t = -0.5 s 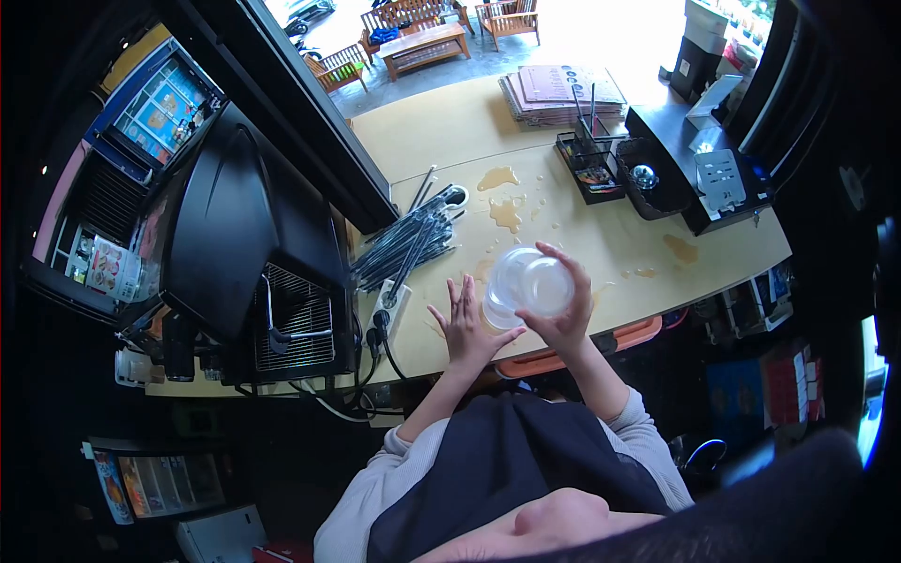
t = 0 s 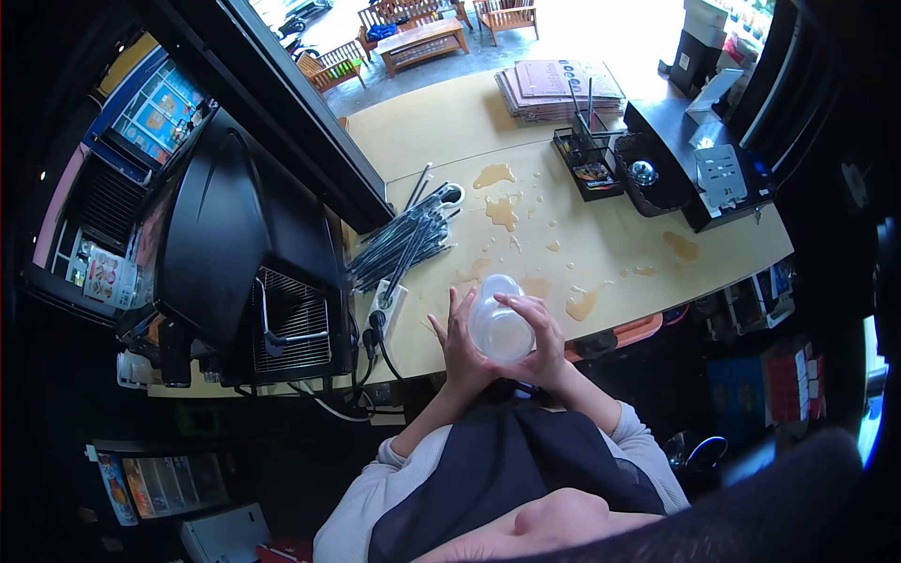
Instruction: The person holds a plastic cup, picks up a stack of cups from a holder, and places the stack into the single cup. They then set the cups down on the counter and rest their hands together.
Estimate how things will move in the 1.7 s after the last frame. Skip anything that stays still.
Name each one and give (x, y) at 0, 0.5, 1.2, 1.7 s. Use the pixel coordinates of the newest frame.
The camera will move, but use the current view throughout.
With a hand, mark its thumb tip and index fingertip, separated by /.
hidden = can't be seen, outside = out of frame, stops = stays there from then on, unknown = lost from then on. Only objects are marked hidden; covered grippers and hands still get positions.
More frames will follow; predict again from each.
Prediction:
stack of clear plastic cups: (501, 328) (479, 346) (362, 504) outside
left hand: (512, 337)/(475, 294) (496, 356)/(467, 318) (384, 502)/(349, 487) outside
right hand: (480, 359)/(510, 296) (473, 368)/(490, 309) (366, 528)/(344, 494) outside

